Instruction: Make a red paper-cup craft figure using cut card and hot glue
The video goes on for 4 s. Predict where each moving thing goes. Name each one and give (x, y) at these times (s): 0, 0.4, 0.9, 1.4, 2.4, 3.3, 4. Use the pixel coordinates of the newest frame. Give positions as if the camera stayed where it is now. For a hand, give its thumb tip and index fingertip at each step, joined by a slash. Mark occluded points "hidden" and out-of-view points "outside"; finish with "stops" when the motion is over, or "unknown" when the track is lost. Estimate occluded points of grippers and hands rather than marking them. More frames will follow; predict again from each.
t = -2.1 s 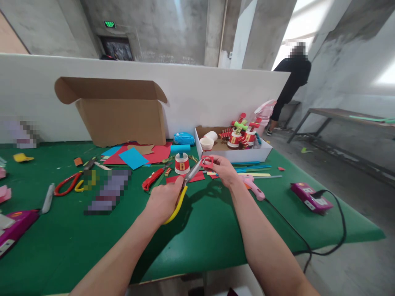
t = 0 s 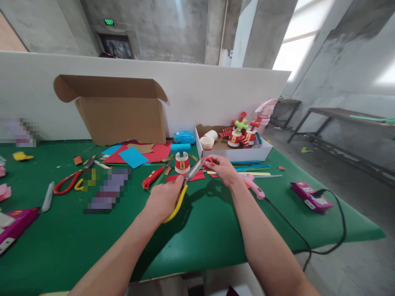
yellow-handled scissors: (185, 181) (185, 181) (185, 181) (178, 173) (184, 185) (184, 162) (182, 174)
small red card square: (207, 163) (207, 163) (207, 163) (206, 162) (207, 220) stops
left hand: (179, 189)/(180, 182) (179, 189)/(180, 183) (178, 190)/(180, 183) (172, 177)/(178, 163) (174, 177)/(195, 173) (184, 168)/(187, 156) (180, 180)/(184, 167)
right hand: (202, 163)/(202, 162) (203, 163)/(202, 163) (203, 163)/(203, 163) (207, 156)/(207, 157) (210, 155)/(213, 157) (210, 155)/(211, 156) (204, 155)/(205, 157)

